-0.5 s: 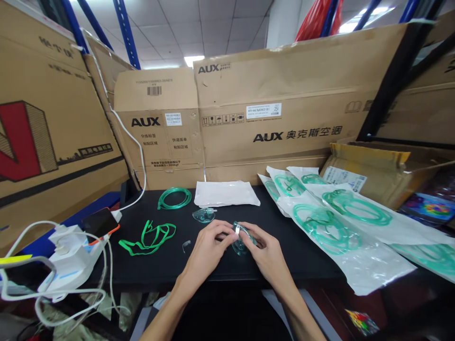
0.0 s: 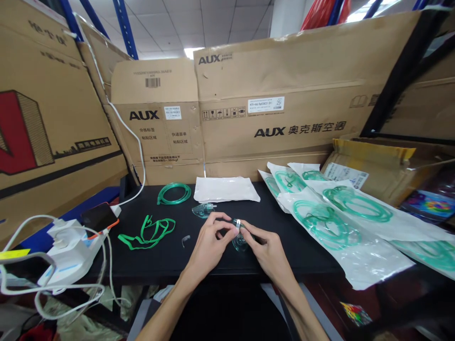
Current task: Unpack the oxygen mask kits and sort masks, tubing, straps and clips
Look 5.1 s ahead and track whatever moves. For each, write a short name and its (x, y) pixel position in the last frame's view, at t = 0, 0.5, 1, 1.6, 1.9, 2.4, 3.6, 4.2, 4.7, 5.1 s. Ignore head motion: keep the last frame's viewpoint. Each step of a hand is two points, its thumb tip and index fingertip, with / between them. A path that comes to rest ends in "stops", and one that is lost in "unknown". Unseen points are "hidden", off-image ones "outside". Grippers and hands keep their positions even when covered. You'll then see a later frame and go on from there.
clear green oxygen mask: (240, 237) (241, 240) (248, 245) (248, 243) (247, 243) (244, 238) (211, 205) (207, 208) (207, 207) (211, 208)
metal nose clip: (237, 224) (238, 229) (237, 238) (236, 239) (237, 237) (194, 236) (187, 240) stops
white plastic kit pouch: (336, 235) (336, 235) (336, 235) (336, 235) (336, 235) (336, 235) (336, 235) (336, 235) (336, 235) (347, 234)
coiled green tubing: (324, 224) (324, 224) (324, 224) (324, 224) (324, 224) (324, 224) (324, 224) (324, 224) (324, 224) (313, 218)
left hand: (237, 227)/(240, 230) (238, 231)/(241, 225) (241, 244)/(244, 233) (241, 246)/(245, 231) (241, 243)/(243, 230) (202, 242)/(201, 236) (202, 208)/(205, 197) (202, 208)/(206, 202) (199, 204)/(204, 198) (197, 201)/(201, 197)
right hand: (241, 229)/(237, 219) (241, 227)/(233, 224) (241, 242)/(242, 235) (243, 244)/(237, 237) (243, 234)/(238, 241) (244, 230)/(240, 237) (214, 204)/(214, 198) (209, 208)/(207, 202) (215, 201)/(211, 195) (296, 219)/(296, 206)

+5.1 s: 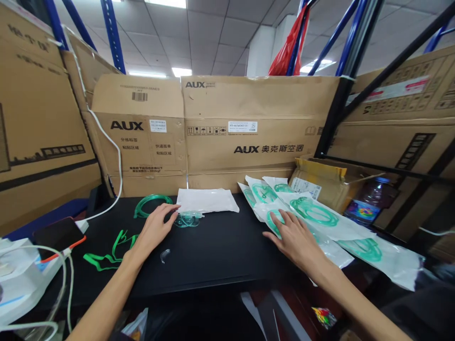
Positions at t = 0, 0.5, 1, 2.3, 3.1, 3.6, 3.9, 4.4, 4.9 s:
white plastic kit pouch: (306, 237) (275, 184) (200, 196) (224, 211) (211, 198) stops
coiled green tubing: (281, 224) (245, 212) (198, 195) (235, 211) (274, 206) (256, 214) (228, 234) (224, 241) (220, 244)
clear green oxygen mask: hidden hidden (202, 198) (227, 207) (260, 205) (248, 218) (218, 240) (214, 247) (212, 248)
green elastic strap: hidden hidden hidden (224, 211) (262, 210) (254, 221) (223, 244) (218, 249) (219, 246)
left hand: (178, 211)/(182, 207) (201, 206)/(204, 200) (193, 193)/(196, 187) (188, 195)/(187, 200) (200, 195)/(198, 188) (215, 201)/(214, 196) (219, 198)/(218, 196) (217, 239)/(219, 235) (220, 235)/(216, 245)
right hand: (268, 226)/(268, 214) (280, 192)/(276, 192) (221, 207)/(216, 200) (250, 200)/(248, 204) (284, 193)/(280, 196) (259, 199)/(257, 206) (232, 220)/(233, 228) (219, 258)/(222, 256) (227, 248)/(225, 252)

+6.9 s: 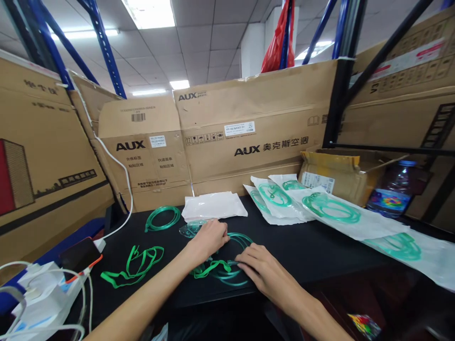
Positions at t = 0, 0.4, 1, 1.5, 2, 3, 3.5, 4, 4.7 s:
coiled green tubing: (235, 259) (234, 254) (240, 245) (219, 197) (163, 207) (163, 216) stops
clear green oxygen mask: (203, 268) (203, 268) (203, 268) (203, 268) (203, 268) (208, 249) (216, 232) (219, 231) (235, 220)
green elastic strap: (213, 268) (213, 268) (213, 268) (213, 268) (213, 268) (212, 263) (223, 251) (219, 245) (221, 237)
left hand: (230, 237)/(226, 233) (224, 242)/(222, 235) (232, 227)/(231, 223) (206, 190)/(206, 190) (157, 203)/(155, 201) (203, 237)/(213, 238) (213, 242)/(215, 243) (218, 248)/(220, 251) (209, 243)/(209, 253)
right hand: (241, 263)/(235, 266) (244, 257)/(237, 263) (251, 235)/(259, 226) (228, 201)/(226, 201) (169, 198)/(170, 199) (207, 244)/(203, 242) (216, 237)/(212, 221) (216, 231)/(214, 221) (228, 223)/(228, 211)

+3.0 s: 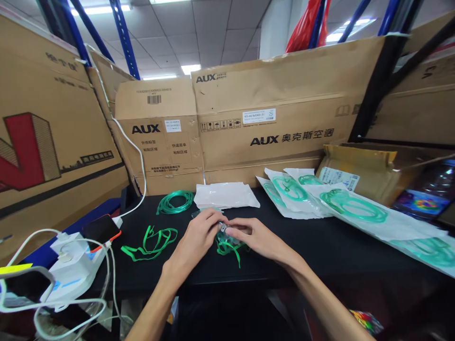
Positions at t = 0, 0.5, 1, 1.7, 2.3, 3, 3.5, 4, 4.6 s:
clear green oxygen mask: (226, 235) (236, 219) (239, 218) (256, 209) (254, 212) (247, 225) (252, 225) (253, 225) (266, 203)
green elastic strap: (229, 248) (241, 238) (236, 232) (239, 224) (233, 230) (231, 240) (233, 238) stops
left hand: (219, 223)/(229, 225) (230, 229)/(231, 230) (235, 235)/(236, 238) (226, 229)/(225, 239) (228, 229)/(228, 237) (232, 231)/(230, 238) (230, 229)/(229, 231) (229, 228)/(229, 230) (237, 234)/(234, 241)
right hand: (224, 230)/(218, 228) (235, 224)/(229, 208) (236, 218)/(231, 209) (247, 211)/(245, 200) (246, 214)/(245, 204) (242, 229)/(237, 217) (245, 232)/(240, 222) (246, 232)/(240, 219) (260, 203)/(258, 194)

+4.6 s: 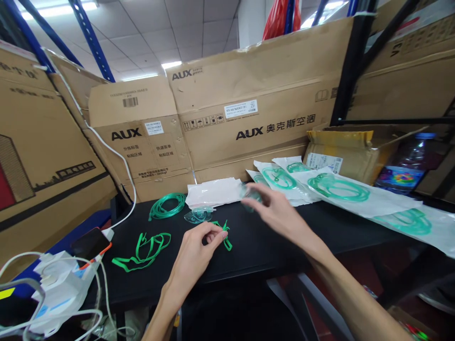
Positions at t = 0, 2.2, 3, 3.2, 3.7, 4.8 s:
clear green oxygen mask: (250, 197) (229, 231) (238, 227) (236, 229) (238, 230) (237, 236)
green elastic strap: (223, 234) (145, 252) stops
metal nose clip: hidden (223, 231) (232, 226) (231, 225) (233, 227) (229, 233)
left hand: (226, 231)/(225, 238) (225, 230)/(232, 229) (231, 231)/(234, 233) (228, 229)/(232, 232) (230, 232)/(234, 232) (230, 241)/(232, 226)
right hand: (246, 198)/(244, 189) (229, 229)/(227, 224) (234, 225)/(231, 220) (232, 227)/(228, 220) (234, 227)/(228, 220) (231, 228)/(235, 231)

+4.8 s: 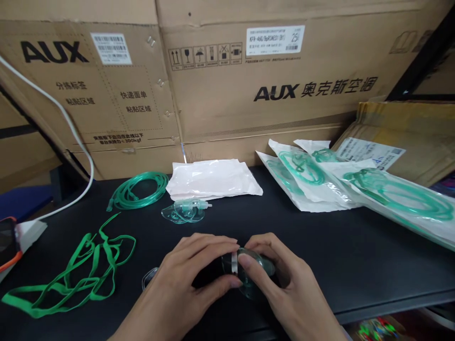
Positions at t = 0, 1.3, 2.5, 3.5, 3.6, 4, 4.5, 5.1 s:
clear green oxygen mask: (250, 272) (263, 305) (210, 205) (186, 220) (185, 220) (189, 225) stops
metal nose clip: (235, 262) (148, 297) (150, 284) stops
packaged oxygen mask kit: (402, 199) (402, 199) (402, 199) (402, 199) (402, 199) (402, 199) (422, 197) hidden
left hand: (236, 278)/(241, 250) (156, 290)/(154, 295) (186, 205)/(192, 196) (183, 209)/(193, 200) (181, 208)/(191, 200) (178, 206)/(185, 191) (176, 204)/(186, 193) (210, 148)/(221, 154)
right hand: (240, 252)/(244, 255) (243, 264)/(237, 257) (209, 209)/(206, 187) (200, 220)/(192, 196) (198, 221)/(191, 196) (282, 185)/(276, 168) (362, 186)/(369, 184) (283, 131)/(258, 124)

